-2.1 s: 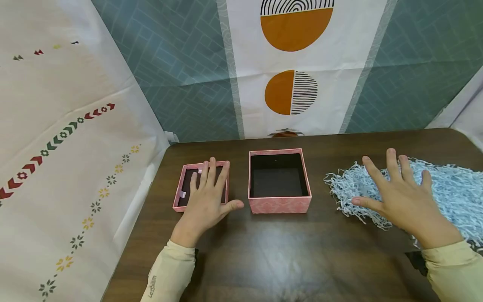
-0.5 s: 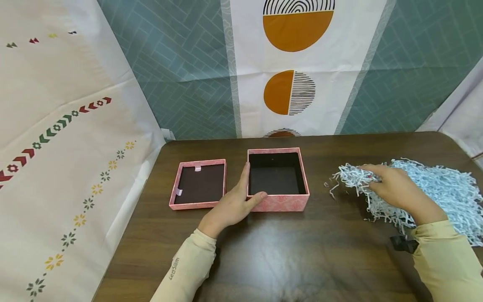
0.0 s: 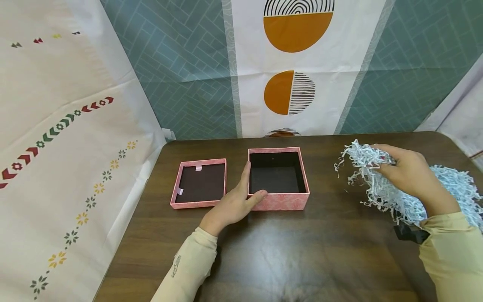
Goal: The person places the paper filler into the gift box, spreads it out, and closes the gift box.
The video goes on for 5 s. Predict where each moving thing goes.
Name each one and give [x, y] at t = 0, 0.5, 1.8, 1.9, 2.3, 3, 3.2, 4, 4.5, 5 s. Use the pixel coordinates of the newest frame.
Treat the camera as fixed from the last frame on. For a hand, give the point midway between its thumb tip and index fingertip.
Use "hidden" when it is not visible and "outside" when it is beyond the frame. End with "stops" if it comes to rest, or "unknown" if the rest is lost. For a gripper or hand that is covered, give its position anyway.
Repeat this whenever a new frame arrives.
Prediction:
small bunch of light blue shredded paper: [374, 172] [372, 160] [300, 100] [291, 106] [273, 141] [266, 170] [262, 181] [275, 179] stops
right hand: [375, 154] [378, 134] [297, 79] [290, 86] [275, 123] [268, 171] [264, 180] [296, 158] [370, 166] [404, 182]

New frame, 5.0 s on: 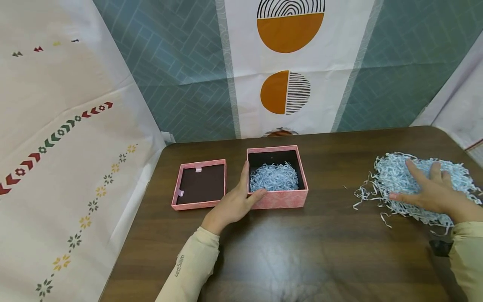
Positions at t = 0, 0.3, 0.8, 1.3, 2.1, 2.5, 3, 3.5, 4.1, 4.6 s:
large bunch of light blue shredded paper: [419, 186] [421, 183] [416, 184] [414, 175] [408, 149] [383, 134] [338, 114] [286, 99] [268, 141] [274, 157]
right hand: [400, 176] [388, 179] [391, 182] [422, 161] [422, 126] [404, 112] [342, 86] [289, 71] [278, 126] [284, 146]

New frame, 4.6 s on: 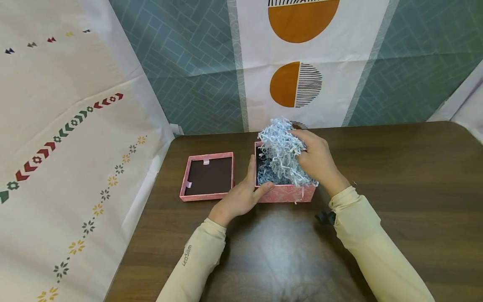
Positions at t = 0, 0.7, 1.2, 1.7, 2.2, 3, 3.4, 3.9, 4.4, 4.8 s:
large bunch of light blue shredded paper: [284, 151] [274, 162] [270, 170] [269, 168] [269, 168] [284, 167] [279, 167] [276, 165] [283, 166] [283, 166]
right hand: [293, 140] [277, 160] [273, 177] [262, 179] [266, 168] [308, 145] [290, 161] [274, 164] [300, 149] [300, 172]

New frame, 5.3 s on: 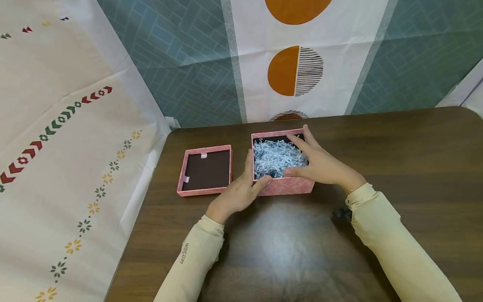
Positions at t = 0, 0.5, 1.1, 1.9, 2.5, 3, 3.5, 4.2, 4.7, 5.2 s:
large bunch of light blue shredded paper: [278, 158] [280, 159] [266, 166] stops
pink gift box lid with bow: [205, 170] [205, 170] [205, 170] [205, 170] [205, 170] [205, 170] [205, 170] [203, 171] [203, 164] [205, 143]
left hand: [258, 162] [259, 162] [258, 162] [258, 162] [258, 163] [257, 164] [236, 157] [174, 163] [179, 161] [176, 144]
right hand: [285, 152] [291, 139] [351, 157] [357, 177] [328, 150] [293, 131] [274, 135] [218, 158] [222, 154] [228, 135]

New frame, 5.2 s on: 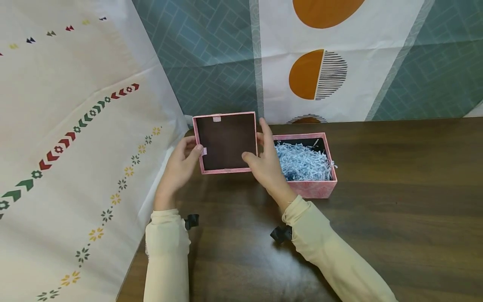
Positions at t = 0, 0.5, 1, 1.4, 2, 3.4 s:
pink gift box lid with bow: [226, 143] [230, 125] [256, 119] [305, 131] [321, 148] [301, 155]
left hand: [198, 142] [195, 137] [226, 143] [271, 151] [297, 164] [270, 176]
right hand: [250, 136] [259, 128] [283, 135] [333, 149] [341, 175] [321, 173]

